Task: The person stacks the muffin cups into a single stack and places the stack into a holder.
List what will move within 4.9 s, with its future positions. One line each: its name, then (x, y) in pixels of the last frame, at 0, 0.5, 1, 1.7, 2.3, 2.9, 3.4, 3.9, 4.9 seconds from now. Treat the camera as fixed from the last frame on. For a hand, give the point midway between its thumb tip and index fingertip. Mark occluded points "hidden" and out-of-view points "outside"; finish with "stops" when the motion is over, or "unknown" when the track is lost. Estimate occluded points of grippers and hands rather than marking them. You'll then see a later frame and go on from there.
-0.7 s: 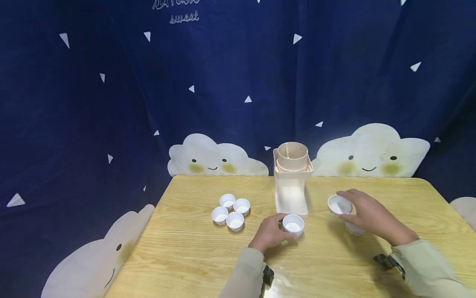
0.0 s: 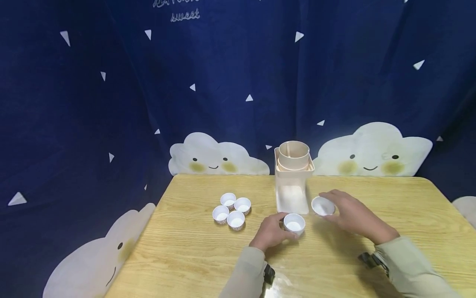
white muffin cup: (323, 207) (315, 207) (297, 213) (295, 218) (295, 219) (294, 222) stops
right hand: (323, 206) (314, 206) (299, 212) (295, 219) (296, 218) (299, 212) (310, 206) (336, 207) (355, 219)

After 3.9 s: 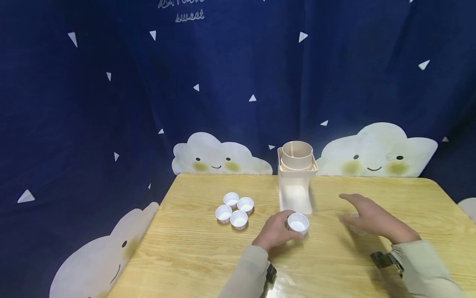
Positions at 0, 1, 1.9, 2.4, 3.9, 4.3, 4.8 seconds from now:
white muffin cup: (361, 224) (361, 224) (360, 223) (359, 224) (356, 220) (353, 218) (349, 213)
right hand: (340, 208) (359, 220) (362, 222) (360, 223) (355, 219) (353, 218) (350, 214)

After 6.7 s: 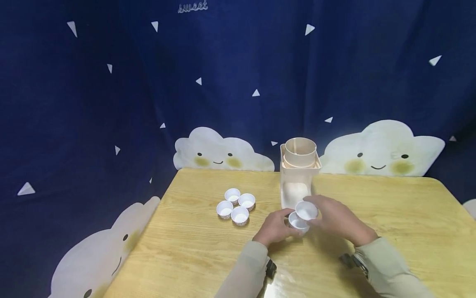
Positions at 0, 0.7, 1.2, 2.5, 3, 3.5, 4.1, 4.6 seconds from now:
white muffin cup: (306, 211) (300, 214) (300, 217) stops
left hand: (303, 225) (302, 225) (302, 225) (303, 225) (300, 224) (279, 225) (260, 239) (258, 239)
right hand: (308, 210) (301, 214) (302, 217) (305, 215) (307, 216) (309, 216) (303, 217) (298, 219)

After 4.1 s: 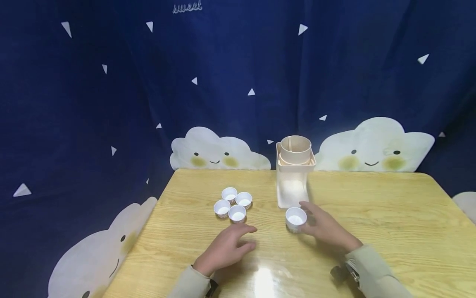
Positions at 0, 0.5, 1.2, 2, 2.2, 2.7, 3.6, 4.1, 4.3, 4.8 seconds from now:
left hand: (258, 236) (255, 236) (247, 231) (224, 208) (223, 207) (223, 206) (225, 211) (224, 211) (222, 210) (222, 202)

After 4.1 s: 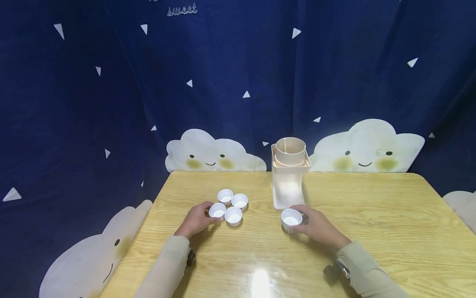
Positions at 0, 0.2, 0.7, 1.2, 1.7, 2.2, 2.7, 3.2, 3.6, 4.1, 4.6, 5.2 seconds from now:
white muffin cup: (217, 211) (216, 211) (216, 203) (233, 202) (240, 203) (257, 206) (271, 207) (276, 207) (282, 208) (287, 212) (289, 213) (290, 216)
left hand: (220, 213) (218, 212) (218, 204) (234, 202) (242, 204) (259, 207) (271, 209) (277, 207) (283, 208) (288, 213) stops

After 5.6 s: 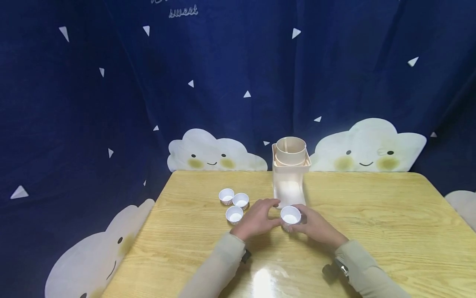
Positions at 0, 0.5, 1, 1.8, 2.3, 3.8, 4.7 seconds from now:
white muffin cup: (234, 215) (234, 215) (234, 215) (234, 214) (234, 214) (236, 211) (258, 204)
left hand: (283, 210) (262, 207) (242, 208) (237, 213) (237, 212) (239, 217) (261, 209)

